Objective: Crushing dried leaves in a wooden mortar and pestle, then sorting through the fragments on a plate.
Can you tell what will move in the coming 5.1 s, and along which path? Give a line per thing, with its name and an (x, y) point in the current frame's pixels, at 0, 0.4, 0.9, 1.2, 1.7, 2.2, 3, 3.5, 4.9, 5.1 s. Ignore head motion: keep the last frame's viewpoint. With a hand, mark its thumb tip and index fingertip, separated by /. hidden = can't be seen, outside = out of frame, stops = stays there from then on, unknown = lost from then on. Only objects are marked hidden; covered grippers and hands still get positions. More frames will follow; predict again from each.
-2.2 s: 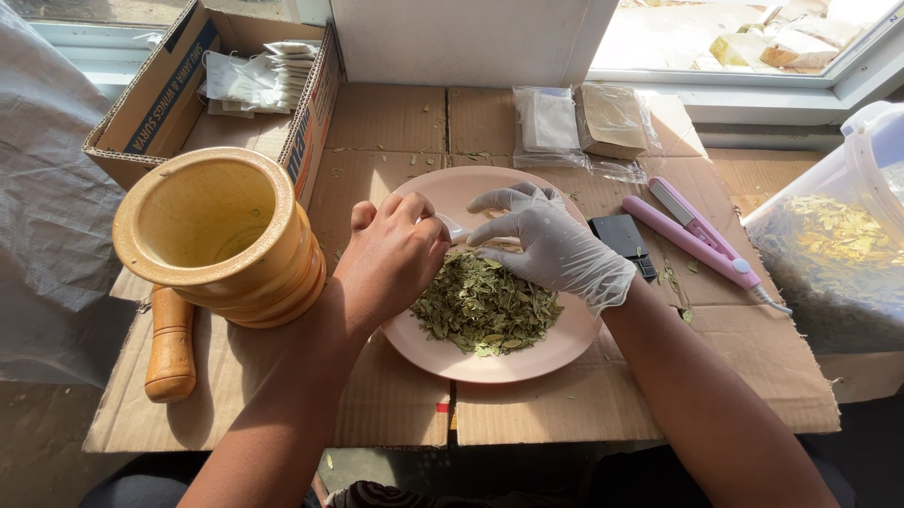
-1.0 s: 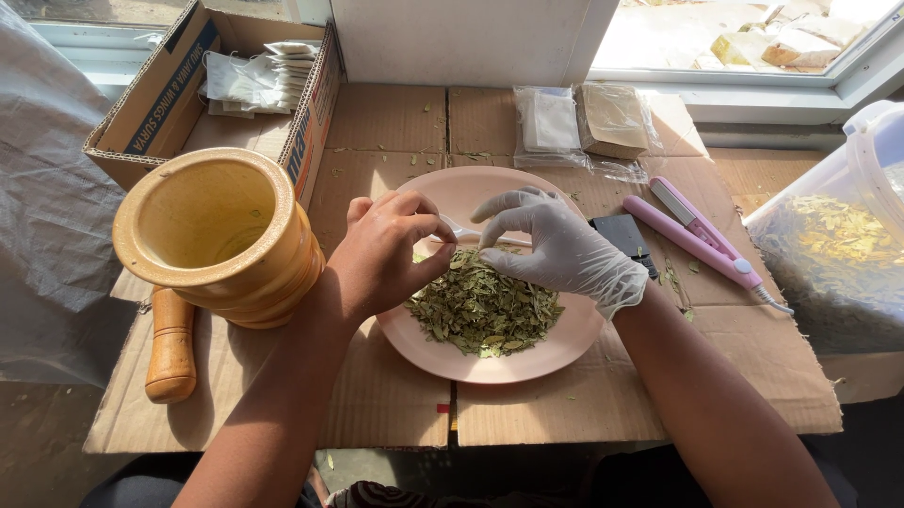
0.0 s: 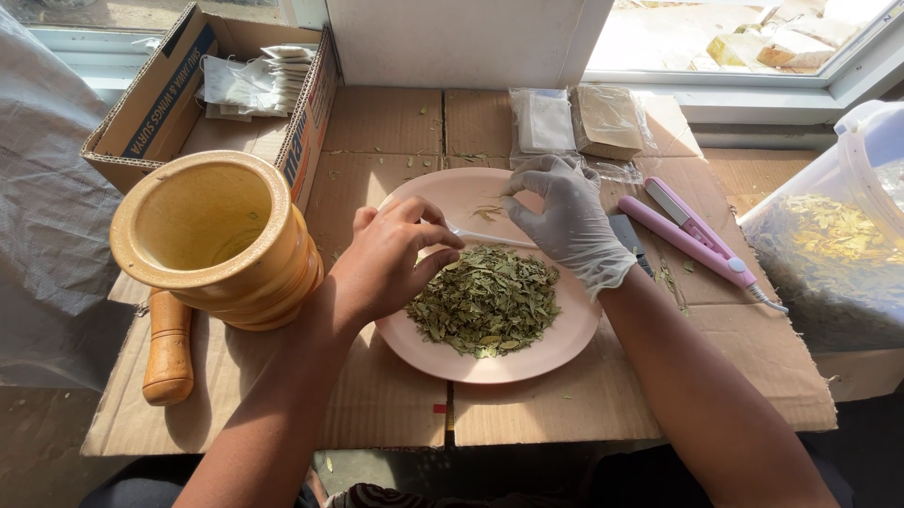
small dried leaf fragment: hidden hidden (466, 229) (466, 236) (478, 212) hidden hidden hidden hidden hidden
thin dried leaf stem: hidden hidden hidden hidden hidden hidden hidden (446, 271) (481, 200) hidden
left hand: (453, 259)/(458, 251) (457, 267)/(459, 263) (463, 227)/(463, 229) (468, 219)/(465, 218) (468, 222)/(464, 210) (460, 253)/(463, 237) (438, 302)/(449, 296) (439, 277)/(447, 261) (439, 243)/(443, 227) (438, 244)/(447, 232)
right hand: (506, 205)/(504, 198) (516, 210)/(509, 185) (479, 239)/(471, 229) (464, 243)/(459, 230) (478, 216)/(474, 213) (512, 195)/(511, 177) (504, 202)/(498, 188) (479, 226)/(468, 210) (490, 203)/(486, 199) (499, 205)/(498, 191)

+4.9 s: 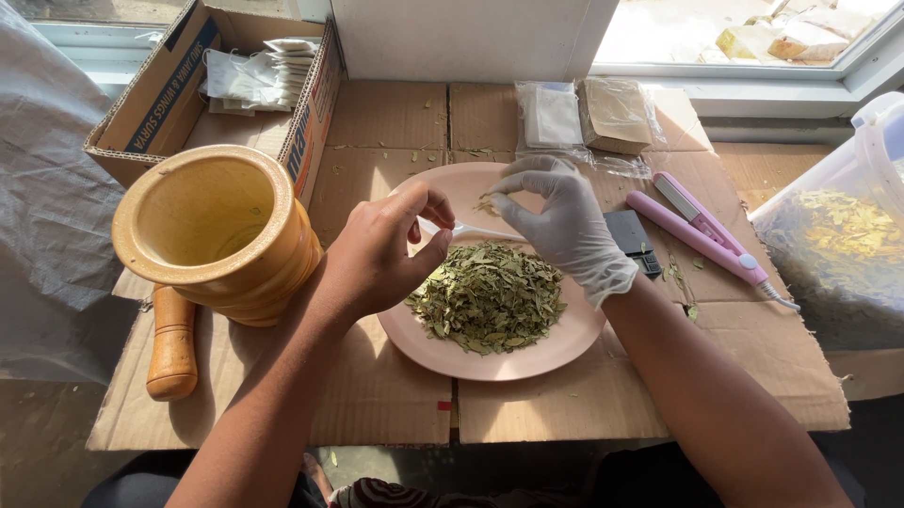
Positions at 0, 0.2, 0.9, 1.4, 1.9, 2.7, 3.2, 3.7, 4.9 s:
small dried leaf fragment: hidden hidden hidden hidden (503, 274) (489, 248) (499, 210) hidden hidden
left hand: (443, 239)/(446, 222) (442, 240)/(451, 228) (487, 292)/(496, 263) (486, 301)/(488, 276) (491, 299)/(488, 273) (476, 249)/(476, 247) (469, 239)/(470, 227) (459, 238)/(462, 230) (456, 240)/(463, 231)
right hand: (494, 198)/(491, 194) (503, 200)/(502, 186) (520, 298)/(509, 277) (510, 304)/(507, 293) (506, 282)/(498, 278) (494, 258)/(490, 255) (502, 221)/(500, 213) (511, 205)/(499, 194) (491, 244)/(489, 245)

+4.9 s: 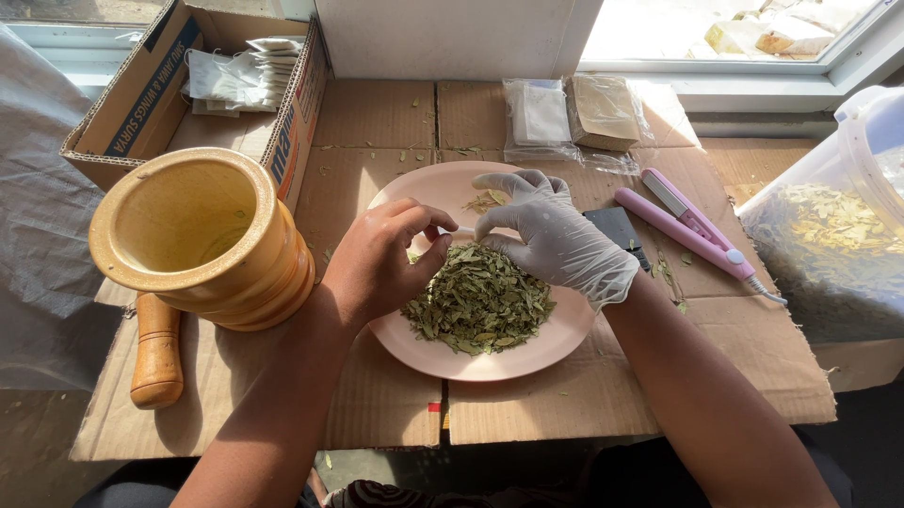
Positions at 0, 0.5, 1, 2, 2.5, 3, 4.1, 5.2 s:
right hand: (480, 242)/(478, 244) (481, 233)/(478, 236) (478, 204)/(473, 205) (473, 219)/(464, 213) (494, 186)/(494, 175) (491, 214)/(473, 204) (488, 254)/(481, 254) (479, 233)/(476, 233)

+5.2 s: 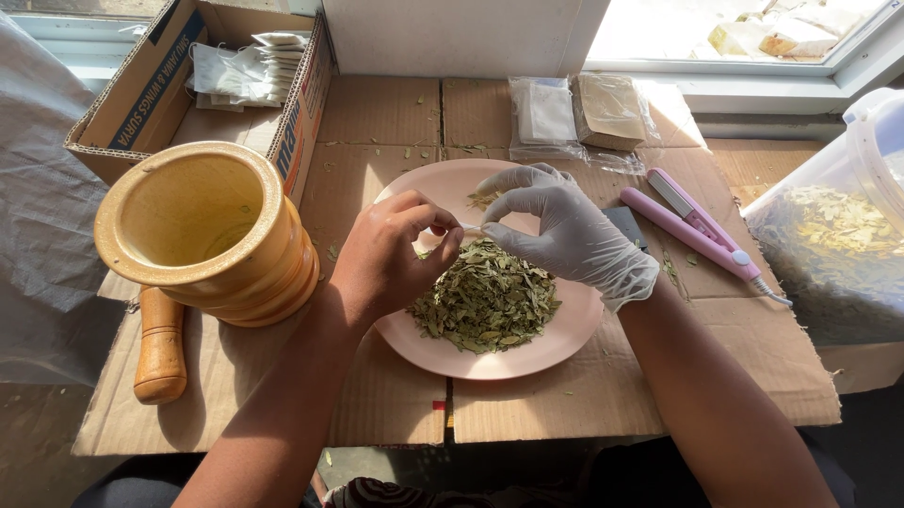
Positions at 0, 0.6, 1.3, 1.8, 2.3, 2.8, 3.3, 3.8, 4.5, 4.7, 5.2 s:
small dried leaf fragment: hidden hidden hidden hidden hidden (459, 265) (460, 259) (464, 247) (500, 188) hidden hidden
left hand: (454, 233)/(452, 233) (443, 237)/(453, 230) (442, 255)/(453, 261) (448, 255)/(461, 255) (431, 295)/(450, 273) (435, 278)/(446, 275) (447, 270)/(457, 201) (453, 255)/(458, 192) (431, 322)/(444, 274) (430, 316)/(448, 272) (435, 262)/(453, 228)
right hand: (485, 231)/(481, 232) (499, 200)/(496, 184) (510, 247)/(475, 258) (507, 252)/(491, 252) (485, 274)/(472, 262) (470, 275)/(458, 263) (465, 262)/(455, 256) (468, 246)/(470, 250) (504, 196)/(505, 188) (507, 197)/(499, 186) (485, 219)/(479, 211)

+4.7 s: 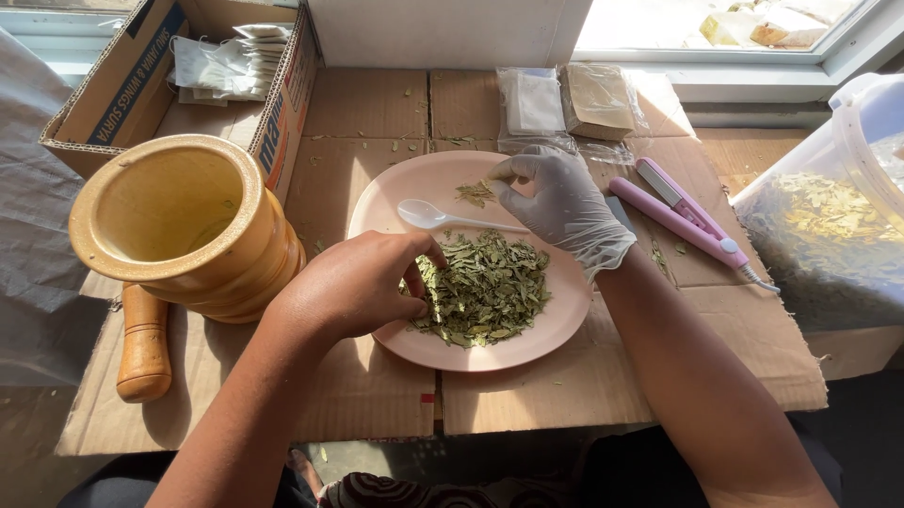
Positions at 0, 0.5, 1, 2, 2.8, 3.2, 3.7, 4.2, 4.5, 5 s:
thin dried leaf stem: hidden hidden (454, 226) (493, 173) hidden hidden hidden hidden hidden hidden
small dried leaf fragment: hidden hidden hidden hidden hidden hidden (481, 256) (480, 254) (466, 230) (458, 211)
left hand: (417, 311)/(435, 266) (422, 256)/(439, 222) (445, 214)/(396, 156) (434, 265)/(452, 215) (450, 271)/(461, 260) (455, 266)/(462, 258) (467, 260)/(477, 248) (470, 260)/(475, 248) (458, 229)/(460, 222) (461, 203)/(460, 204)
right hand: (495, 190)/(487, 179) (471, 212)/(465, 205) (447, 233)/(454, 221) (496, 184)/(499, 176) (481, 268)/(471, 264) (480, 264)/(474, 263) (472, 263)/(472, 261) (469, 263)/(473, 263) (468, 261)/(468, 256) (448, 239)/(456, 221)

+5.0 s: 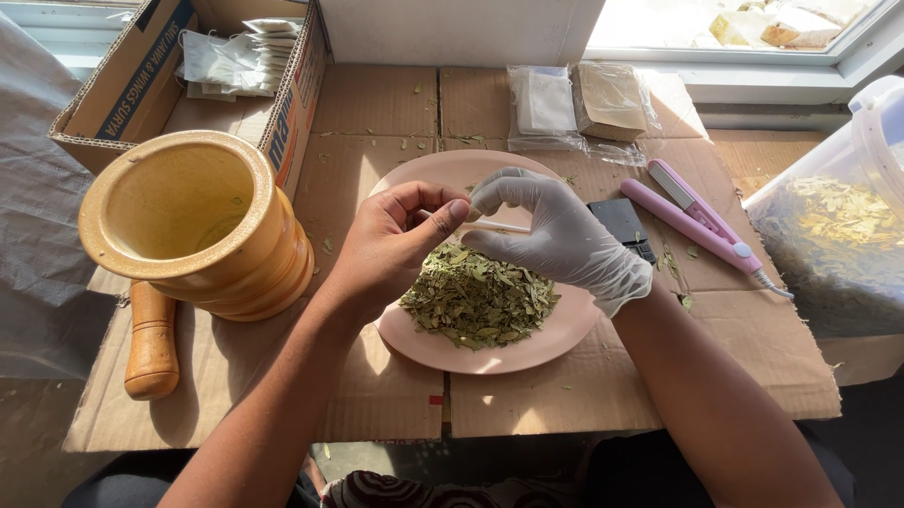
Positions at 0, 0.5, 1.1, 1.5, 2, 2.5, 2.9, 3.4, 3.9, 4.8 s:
small dried leaf fragment: (469, 210) (471, 204) (475, 191) hidden hidden hidden hidden hidden hidden hidden
left hand: (472, 203)/(470, 204) (459, 201)/(458, 200) (459, 204)/(457, 191) (465, 224)/(462, 204) (464, 263)/(471, 242) (467, 294)/(477, 250) (460, 287)/(478, 225) (469, 278)/(484, 248) (483, 256)/(483, 242) (458, 228)/(450, 224)
right hand: (458, 239)/(466, 221) (471, 212)/(471, 204) (475, 197)/(474, 196) (512, 192)/(509, 172) (497, 229)/(484, 222) (561, 275)/(569, 267) (536, 283)/(562, 274) (543, 273)/(541, 264) (505, 252)/(483, 246) (516, 219)/(502, 213)

